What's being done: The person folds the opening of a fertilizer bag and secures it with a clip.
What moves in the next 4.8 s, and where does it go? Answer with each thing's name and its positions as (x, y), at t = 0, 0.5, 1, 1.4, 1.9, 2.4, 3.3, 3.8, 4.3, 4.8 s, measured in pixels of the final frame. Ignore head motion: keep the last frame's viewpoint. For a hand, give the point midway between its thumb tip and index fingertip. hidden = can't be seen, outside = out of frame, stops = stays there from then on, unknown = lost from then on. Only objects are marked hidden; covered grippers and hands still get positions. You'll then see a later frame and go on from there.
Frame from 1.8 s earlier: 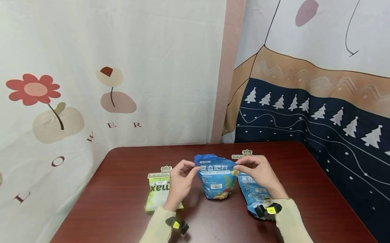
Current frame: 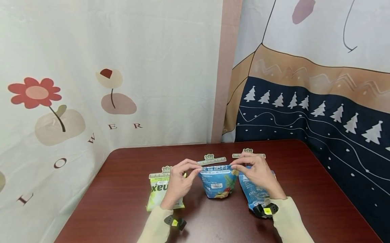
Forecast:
left hand: (196, 169) (204, 169) (213, 170) (213, 171) (208, 172) (206, 173) (200, 173) (197, 174) (194, 175) (193, 174)
right hand: (227, 167) (222, 168) (215, 171) (214, 172) (218, 171) (220, 171) (225, 170) (228, 170) (231, 170) (232, 172)

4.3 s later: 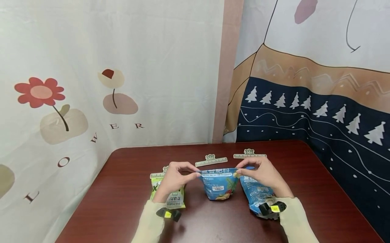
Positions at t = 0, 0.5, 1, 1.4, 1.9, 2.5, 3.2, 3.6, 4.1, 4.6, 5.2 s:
left hand: (195, 174) (194, 174) (195, 169) (197, 162) (205, 156) (211, 156) (208, 158) (208, 156) (209, 158) (209, 158) (204, 152)

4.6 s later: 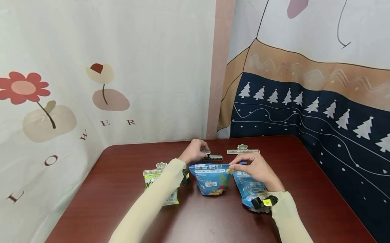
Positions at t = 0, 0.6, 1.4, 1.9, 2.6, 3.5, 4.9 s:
long crown-handled clip: (209, 157) (205, 153) (201, 151) (200, 152) (203, 159) (206, 164) (216, 165)
left hand: (202, 154) (197, 149) (191, 146) (190, 147) (192, 154) (195, 161) (206, 162)

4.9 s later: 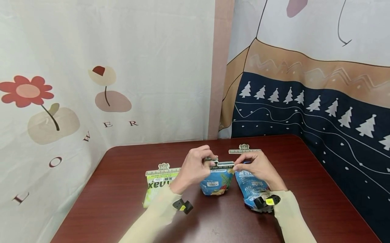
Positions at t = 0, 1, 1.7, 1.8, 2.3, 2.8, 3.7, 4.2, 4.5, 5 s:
blue fertilizer bag: (215, 181) (213, 182) (210, 180) (210, 179) (210, 179) (205, 178) (200, 182) (200, 185) stops
long crown-handled clip: (216, 165) (216, 166) (212, 164) (212, 164) (212, 163) (210, 160) (204, 158) (202, 162) (202, 165) (203, 167)
left hand: (207, 162) (211, 163) (200, 167) (197, 168) (190, 167) (188, 163) (183, 162) (183, 166) (182, 169) (182, 172)
right hand: (229, 166) (226, 167) (226, 165) (227, 166) (226, 165) (224, 161) (215, 159) (213, 163) (213, 167) (213, 169)

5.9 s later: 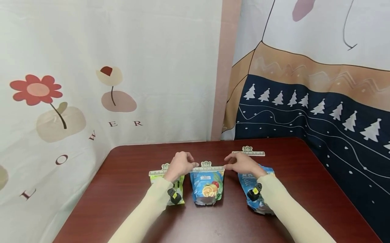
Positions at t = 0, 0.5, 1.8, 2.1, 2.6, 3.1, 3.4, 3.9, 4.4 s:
blue fertilizer bag: (250, 184) (250, 184) (259, 187) (258, 187) (259, 186) (260, 187) (260, 185) (259, 180) (257, 179)
left hand: (191, 165) (210, 160) (233, 170) (234, 173) (235, 173) (236, 172) (236, 171) (235, 163) (234, 162)
right hand: (220, 164) (245, 154) (269, 170) (269, 172) (266, 172) (267, 169) (268, 166) (268, 160) (271, 157)

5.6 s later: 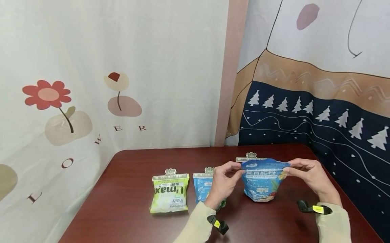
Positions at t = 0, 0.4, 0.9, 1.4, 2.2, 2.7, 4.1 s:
left hand: (240, 169) (240, 164) (241, 168) (242, 172) (243, 172) (257, 174) (253, 173)
right hand: (281, 168) (280, 164) (278, 166) (277, 168) (275, 170) (263, 172) (266, 172)

